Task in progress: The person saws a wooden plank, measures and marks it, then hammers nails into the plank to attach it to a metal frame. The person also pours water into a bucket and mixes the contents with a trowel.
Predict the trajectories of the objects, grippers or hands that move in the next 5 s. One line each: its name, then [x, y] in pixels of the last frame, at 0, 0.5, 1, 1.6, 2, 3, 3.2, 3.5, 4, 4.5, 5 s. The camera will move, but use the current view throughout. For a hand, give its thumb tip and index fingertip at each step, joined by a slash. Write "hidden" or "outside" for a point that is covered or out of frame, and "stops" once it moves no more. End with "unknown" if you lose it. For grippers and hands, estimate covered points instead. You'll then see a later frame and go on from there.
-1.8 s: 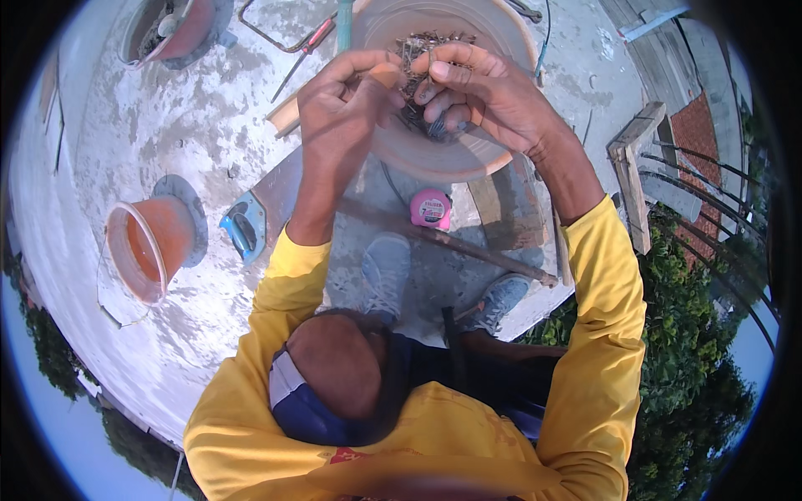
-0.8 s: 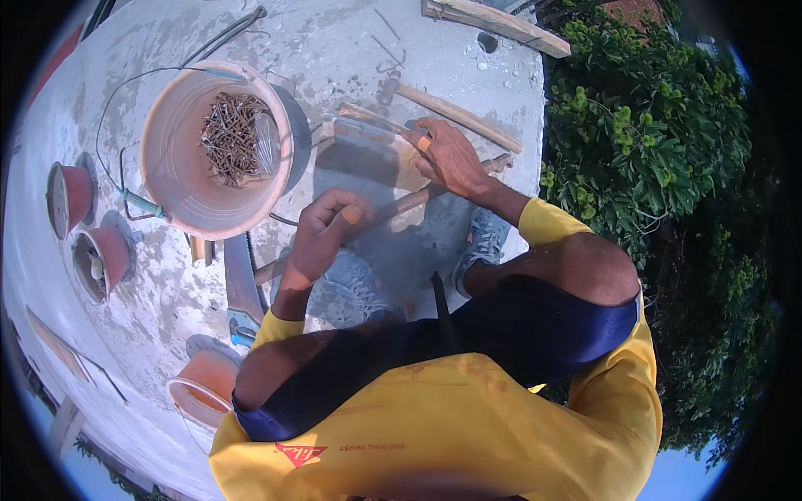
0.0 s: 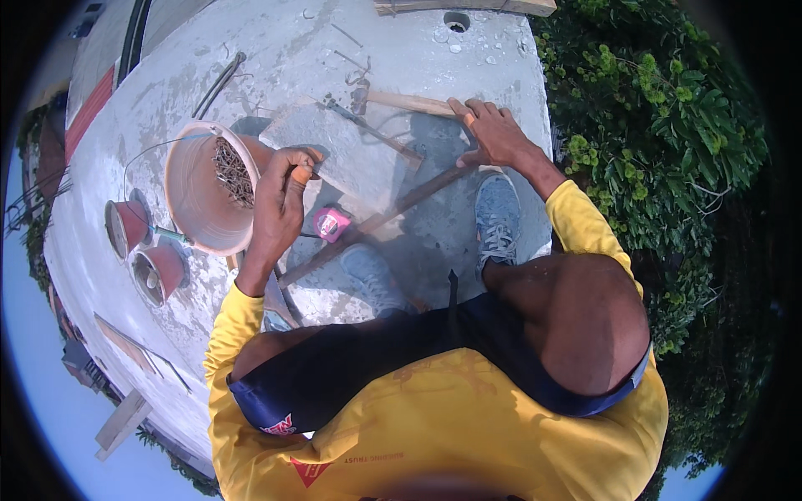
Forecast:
cement-stained grey board: [341, 153] [306, 171] [253, 165] outside outside outside [595, 15] outside outside outside outside
wooden-handled hammer: [420, 105] [420, 105] [426, 107] [383, 164] [438, 86] [447, 76] stops
long wooden stick: [380, 219] [342, 246] [318, 258] [318, 258] hidden hidden hidden hidden hidden hidden hidden
left hand: [305, 167]/[307, 165] [290, 191]/[289, 184] [226, 205]/[226, 200] outside outside outside outside outside outside outside outside
right hand: [457, 147]/[451, 110] [429, 202]/[419, 189] [423, 122]/[415, 97] [405, 174]/[396, 160] [415, 91]/[406, 81] [539, 22]/[552, 5] [600, 19]/[587, 8] outside outside stops

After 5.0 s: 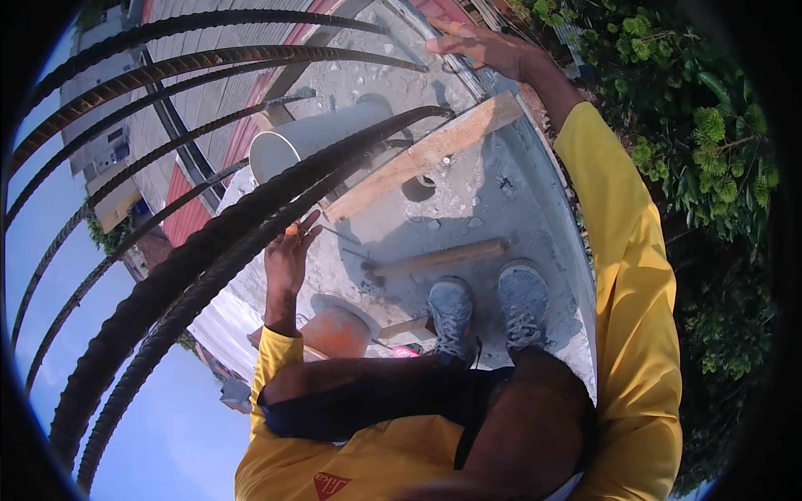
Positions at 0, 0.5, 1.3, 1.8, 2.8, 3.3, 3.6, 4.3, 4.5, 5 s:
cement-stained grey board: [439, 45] [458, 66] [459, 65] [458, 68] [470, 73] [480, 78] [458, 64] [453, 64] [452, 65] [449, 53]
left hand: [293, 223]/[299, 223] [292, 226]/[296, 225] [292, 224]/[299, 221] [291, 222]/[297, 204] [295, 223]/[303, 215] stops
right hand: [435, 56]/[430, 28] [466, 42]/[455, 32] [475, 47]/[455, 39] [487, 52]/[468, 25] [453, 44]/[446, 50] [457, 49]/[449, 51] [457, 43]/[448, 42] [476, 36]/[464, 22] [470, 34]/[458, 25] [445, 56]/[436, 28]

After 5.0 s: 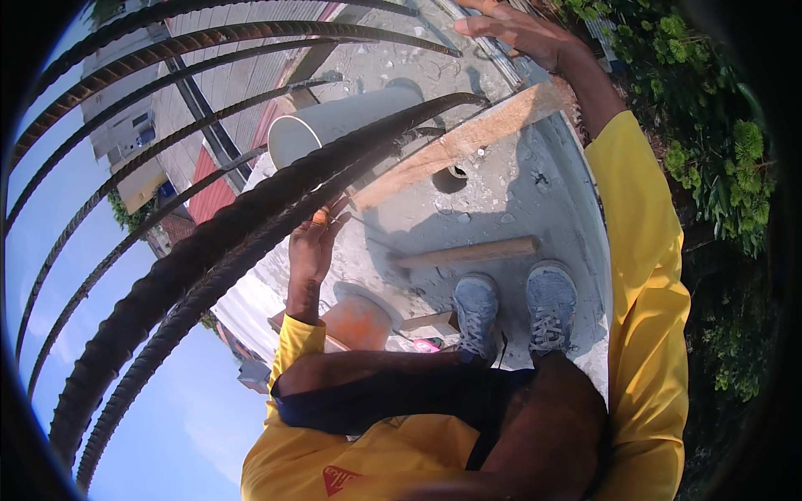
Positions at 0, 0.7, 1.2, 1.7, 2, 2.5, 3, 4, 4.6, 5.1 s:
cement-stained grey board: [482, 40] [479, 36] [490, 52] [503, 57] [506, 54] [511, 58] [454, 24] [619, 86] [439, 230] [439, 233]
metal nail: hidden hidden [327, 217] [326, 213] [327, 213] [329, 215] hidden hidden hidden [402, 214]
left hand: [321, 211]/[326, 207] [322, 211]/[325, 208] [321, 212]/[326, 207] [321, 208]/[326, 205] [321, 207]/[327, 205] [320, 207]/[328, 205] [317, 209]/[322, 207] [329, 233]/[334, 233] [446, 296]/[446, 291] [393, 211]/[398, 206]
right hand: [478, 42]/[468, 14] [460, 36]/outside [491, 36]/[475, 23] [483, 29]/[475, 20] [484, 27]/[473, 23] [489, 21]/[486, 21] [450, 40]/[470, 8] [591, 56]/[560, 42] [479, 260]/[432, 203] [450, 265]/[454, 260]

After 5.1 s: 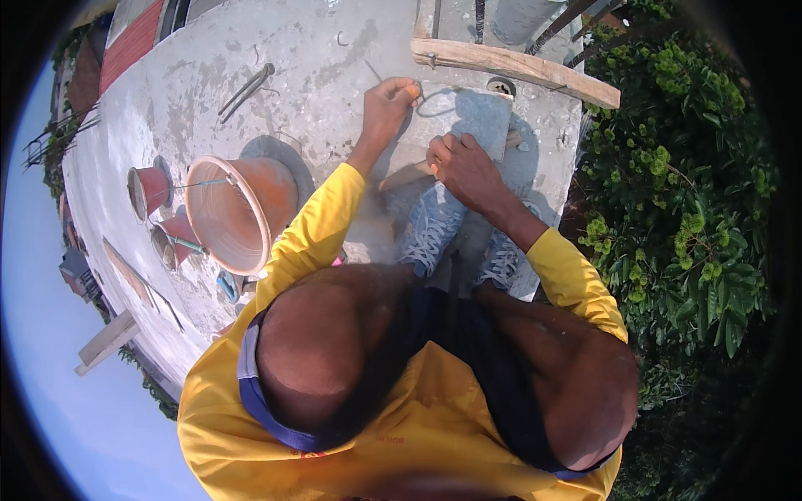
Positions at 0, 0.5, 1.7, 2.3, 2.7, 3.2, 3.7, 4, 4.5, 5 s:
cement-stained grey board: [461, 125] [457, 126] [438, 119] stops
wooden-handled hammer: [407, 175] [407, 175] [489, 139] [469, 133] [487, 130] [541, 163] [535, 167] [530, 166] [523, 163] [524, 169]
metal nail: [417, 96] [416, 91] [421, 99] [422, 103] [424, 93] [472, 121] [487, 114] [487, 116] stops
left hand: [415, 87]/[417, 88] [406, 80]/[409, 80] [415, 96]/[418, 93] [409, 104]/[417, 95] [408, 96]/[413, 91] [462, 125]/[467, 121] [481, 110]/[488, 109] [475, 113]/[487, 111] stops
right hand: [440, 163]/[444, 162] [432, 181]/[440, 178] [483, 174]/[488, 144] [471, 157]/[463, 111] [485, 158]/[489, 109] [535, 182]/[556, 148] [534, 189]/[552, 156] [529, 189]/[546, 152] [525, 194]/[538, 151] [526, 199]/[535, 159]

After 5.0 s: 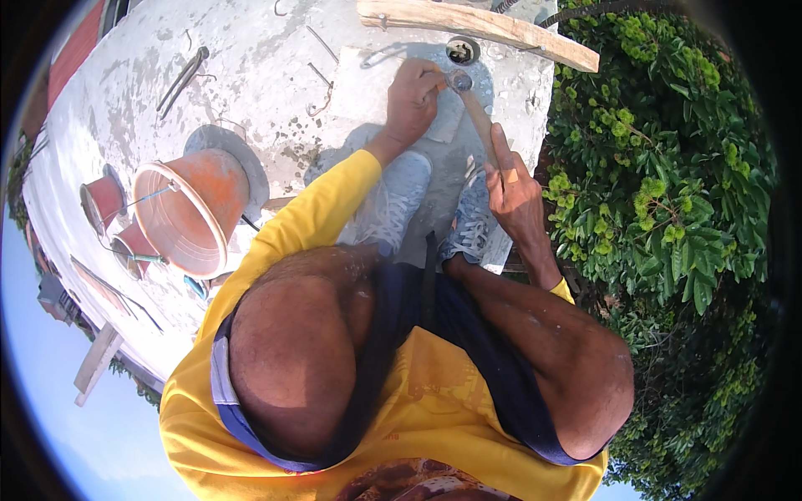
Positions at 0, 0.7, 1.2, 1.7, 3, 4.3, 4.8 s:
cement-stained grey board: [382, 93] [382, 93] [382, 93] [401, 88] [643, 178] [633, 58] [584, 20]
wooden-handled hammer: [485, 133] [485, 129] [502, 141] [490, 151] [606, 161] [613, 68] [569, 40]
metal nail: [447, 85] [445, 83] [460, 83] [460, 83] [593, 118] hidden hidden
left hand: [434, 84]/[443, 82] [434, 82]/[442, 81] [422, 95]/[426, 84] [367, 96]/[364, 104] [603, 141]/[596, 120] [621, 28]/[605, 15] outside
right hand: [491, 168]/[499, 127] [494, 164]/[495, 124] [492, 175]/[515, 136] [486, 185]/[496, 166] [582, 159]/[581, 155] [611, 52]/[606, 48] [566, 24]/[561, 21]

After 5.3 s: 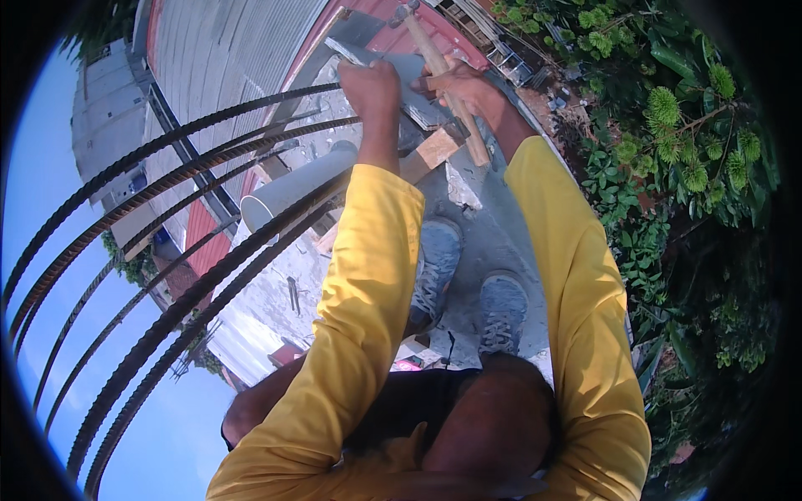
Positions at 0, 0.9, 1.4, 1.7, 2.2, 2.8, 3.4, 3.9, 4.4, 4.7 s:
cement-stained grey board: [399, 83] [398, 88] [398, 85] [395, 79] [390, 75] [398, 74] [423, 77] [449, 104] stops
wooden-handled hammer: [441, 78] [442, 89] [441, 85] [439, 82] [425, 26] [437, 31] [470, 46] [500, 109] [491, 111] [488, 110]
left hand: [376, 62]/[356, 64] [375, 70]/[351, 59] [380, 73]/[356, 62] [383, 77]/[359, 67] [391, 80]/[353, 61] [390, 78]/[353, 57] [398, 68]/[386, 73] [397, 70]/[392, 75] [393, 64]/[375, 70] [397, 71]/[376, 73]
right hand: [410, 86]/[423, 75] [406, 91]/[420, 80] [408, 93]/[421, 81] [411, 89]/[425, 79] [420, 50]/[423, 37] [422, 54]/[418, 38] [417, 54]/[420, 39] [474, 138]/[484, 114] [463, 142]/[472, 117] [458, 146]/[467, 118]

